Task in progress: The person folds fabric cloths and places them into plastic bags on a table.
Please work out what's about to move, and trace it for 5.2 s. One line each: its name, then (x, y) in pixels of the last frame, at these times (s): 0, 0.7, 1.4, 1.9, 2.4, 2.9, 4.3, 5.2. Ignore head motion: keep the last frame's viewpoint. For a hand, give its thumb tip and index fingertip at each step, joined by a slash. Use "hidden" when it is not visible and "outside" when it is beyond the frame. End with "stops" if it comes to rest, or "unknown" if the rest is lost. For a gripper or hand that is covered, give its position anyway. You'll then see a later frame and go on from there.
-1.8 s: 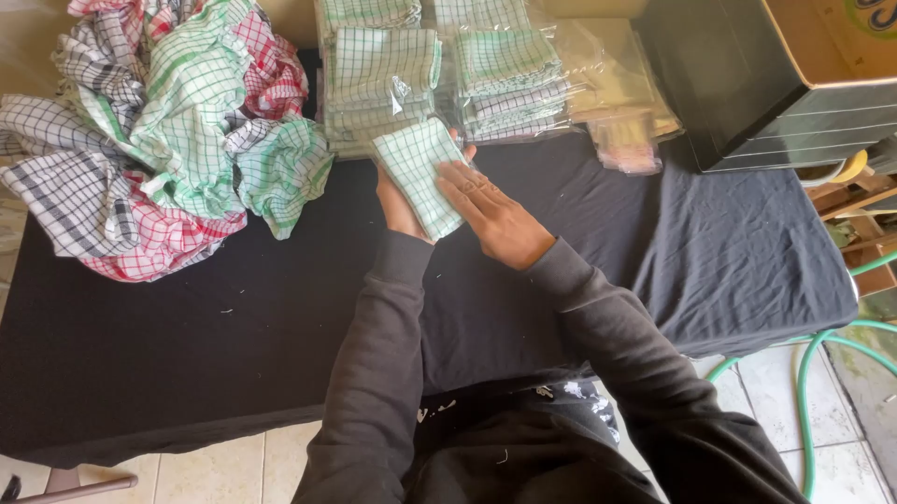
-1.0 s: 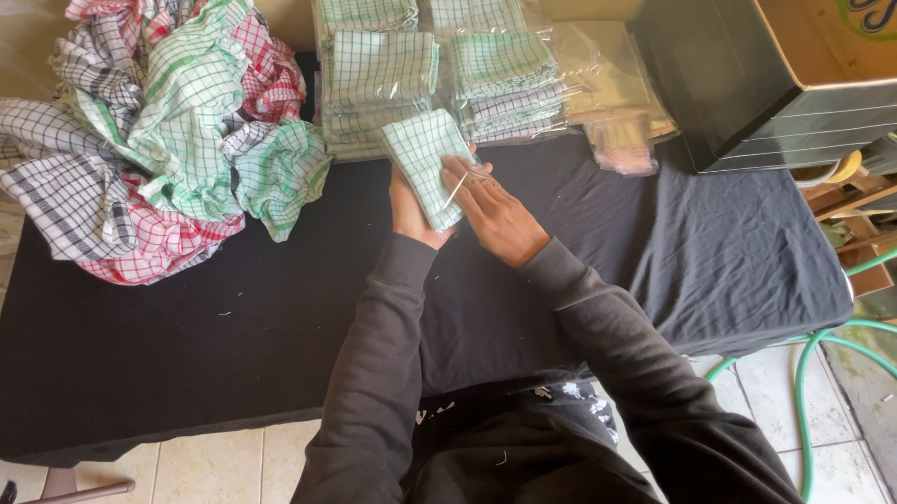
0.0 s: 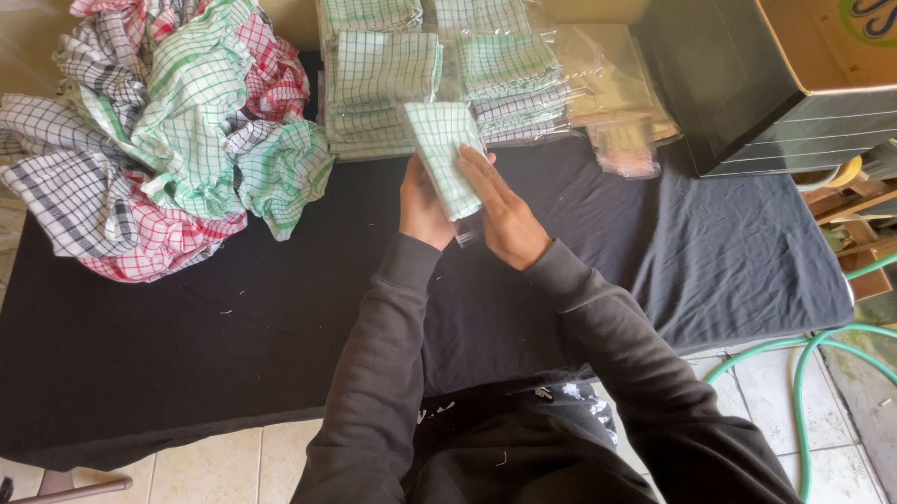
folded green checked cloth: (447, 155) (444, 163) (467, 143) (469, 150) (485, 146) (492, 169) (488, 184) (488, 178)
clear plastic bag: (451, 167) (451, 176) (474, 155) (478, 160) (494, 155) (504, 172) (502, 185) (504, 180)
left hand: (421, 139)/(453, 125) (430, 144)/(461, 133) (398, 138)/(420, 121) (434, 141)/(431, 129) (481, 164)/(463, 131) (449, 175)/(447, 160) (478, 187)/(463, 167) (474, 183)/(462, 158)
right hand: (482, 193)/(458, 160) (469, 201)/(454, 164) (485, 178)/(480, 158) (486, 176)/(473, 168) (503, 163)/(488, 153) (511, 174)/(502, 156) (511, 188)/(508, 183) (518, 167)/(520, 173)

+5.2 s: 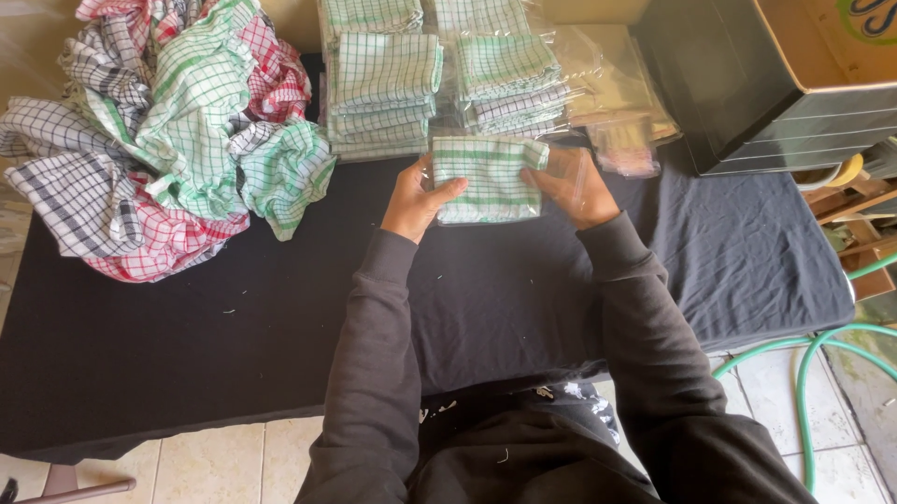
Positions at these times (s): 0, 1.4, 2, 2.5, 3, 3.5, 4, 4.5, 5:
folded green checked cloth: (488, 178) (493, 172) (497, 162) (500, 159) (501, 178) (467, 135) (473, 148) (484, 194) (465, 195)
clear plastic bag: (503, 179) (509, 174) (511, 166) (513, 163) (512, 180) (487, 124) (481, 131) (482, 172) (466, 178)
left hand: (474, 183)/(462, 158) (484, 198)/(461, 155) (474, 177)/(468, 154) (463, 173)/(457, 165) (470, 185)/(474, 173) (431, 162)/(438, 148) (426, 170)/(441, 136) (457, 160)/(449, 147) (444, 150)/(435, 146)
right hand: (517, 166)/(519, 172) (523, 173)/(527, 183) (526, 164)/(523, 171) (510, 153)/(508, 160) (512, 170)/(505, 168) (569, 163)/(557, 93) (517, 103)/(518, 94) (497, 147)/(493, 126) (495, 132)/(487, 141)

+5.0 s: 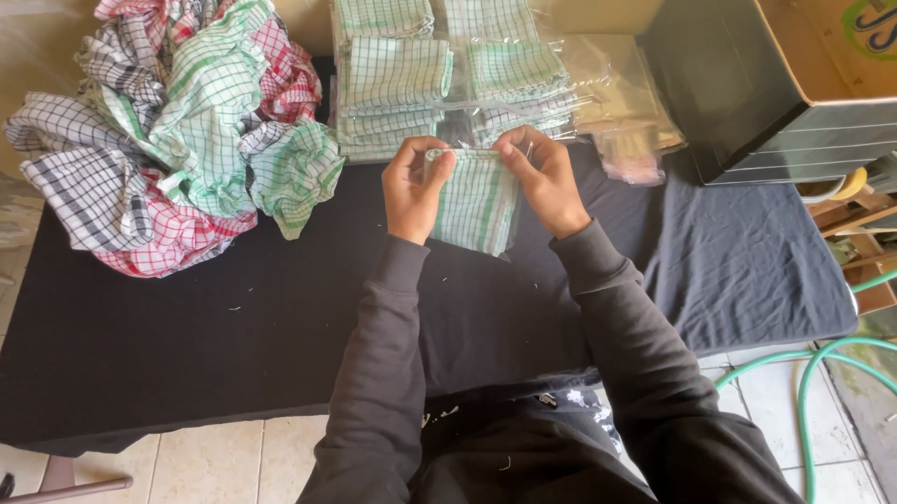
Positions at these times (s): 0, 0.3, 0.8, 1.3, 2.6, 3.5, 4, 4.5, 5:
folded green checked cloth: (472, 199) (483, 192) (463, 190) (450, 216) (462, 218) (500, 208) (581, 26) (604, 51) (619, 68)
clear plastic bag: (474, 182) (485, 179) (468, 173) (468, 218) (480, 215) (510, 193) (586, 21) (612, 50) (629, 68)
left hand: (453, 154)/(444, 150) (466, 175)/(453, 174) (445, 155)/(427, 158) (480, 245)/(481, 232) (490, 197)/(494, 142) (405, 143)/(463, 134) (432, 176)/(442, 185) (450, 192)/(450, 198) (452, 196)/(454, 203)
right hand: (503, 138)/(496, 146) (527, 121)/(515, 126) (511, 149)/(525, 137) (538, 157)/(536, 159) (531, 169)/(523, 141) (529, 157)/(524, 163) outside unknown

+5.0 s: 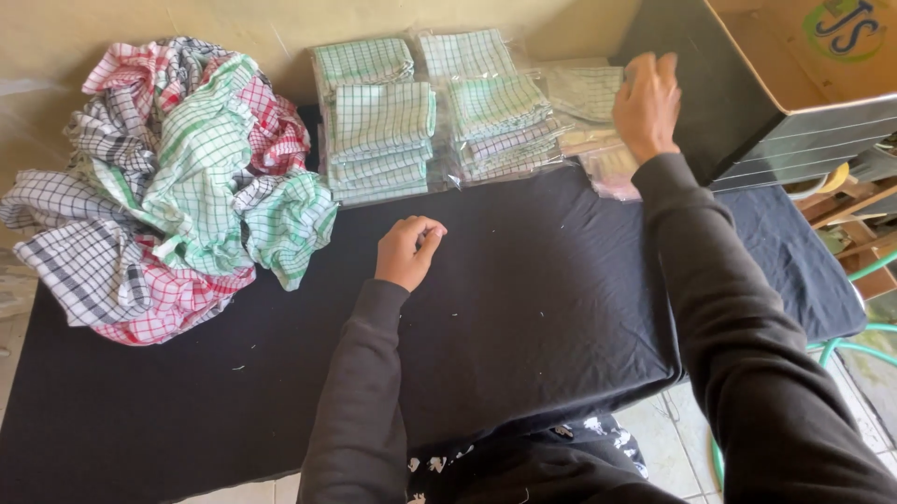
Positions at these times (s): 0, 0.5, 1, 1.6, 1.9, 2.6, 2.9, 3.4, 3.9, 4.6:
folded green checked cloth: (586, 91) (574, 70) stops
clear plastic bag: (596, 91) (586, 70) stops
green and white checked cloth: (202, 161) (202, 161) (202, 161) (199, 150) (199, 142) (387, 166) (422, 214) (401, 245) (433, 200) (545, 236)
left hand: (438, 228)/(441, 235) (436, 230)/(437, 236) (436, 225)/(438, 229) (213, 158)/(211, 144) (199, 139)/(190, 146) (335, 93)/(334, 97) (384, 118)/(382, 125) (478, 225)/(467, 202) (316, 169)/(329, 147) (391, 181)/(394, 179)
right hand: (631, 87)/(632, 72) (585, 123)/(576, 103) (598, 136)/(589, 115) (536, 202)/(524, 193) (535, 203)/(524, 199) (487, 228)/(492, 150) (485, 188)/(478, 190) (494, 185)/(493, 191) (565, 155)/(556, 143) (695, 112)/(676, 121)

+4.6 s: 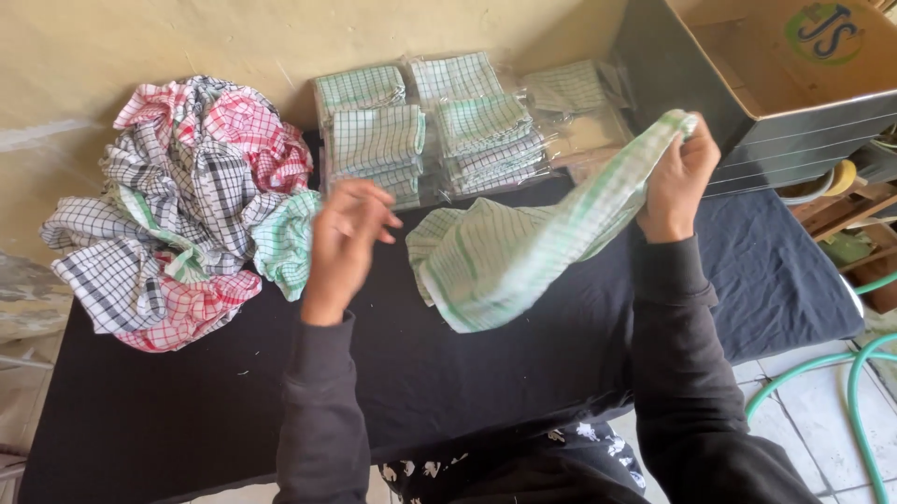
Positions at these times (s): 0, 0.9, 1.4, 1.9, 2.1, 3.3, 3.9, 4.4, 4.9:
green and white checked cloth: (533, 245) (535, 228) (546, 393) (519, 306) (500, 314) (476, 302) (481, 304) (475, 288) (478, 286)
left hand: (376, 197)/(381, 195) (406, 280)/(392, 263) (312, 439)/(326, 451) (326, 203)/(337, 223) (335, 223)/(330, 213) (346, 300)/(346, 288) (374, 269)/(354, 264) (333, 230)/(326, 229) (361, 284)/(323, 247)
right hand: (673, 123)/(654, 132) (664, 157)/(654, 164) (871, 324)/(891, 307) (616, 148)/(624, 142) (585, 168)/(589, 149) (601, 260)/(588, 265) (547, 223)/(552, 213) (572, 186)/(574, 181) (572, 235)/(576, 186)

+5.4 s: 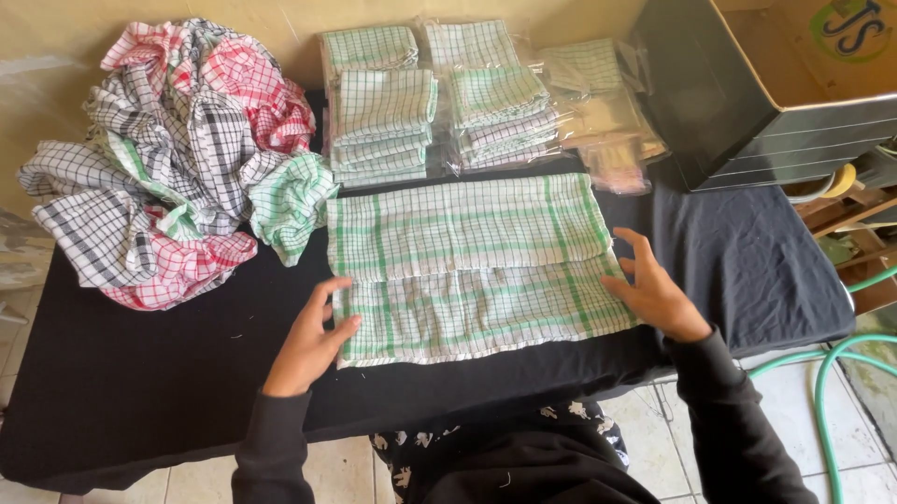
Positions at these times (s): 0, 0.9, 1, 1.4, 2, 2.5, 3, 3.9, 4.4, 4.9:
left hand: (351, 318)/(341, 280) (331, 253)/(314, 238) (336, 236)/(318, 221) (329, 216)/(323, 208) (344, 235)/(330, 211) (340, 279)/(334, 242) (329, 249)/(303, 237) (341, 285)/(327, 260) (384, 246)/(380, 220) (364, 260)/(341, 228)
right hand: (603, 281)/(614, 228) (616, 234)/(616, 218) (598, 212)/(602, 191) (586, 184)/(591, 161) (580, 193)/(588, 169) (581, 213)/(584, 189) (572, 200)/(572, 181) (538, 232)/(535, 214) (505, 237)/(496, 211) (552, 229)/(551, 194)

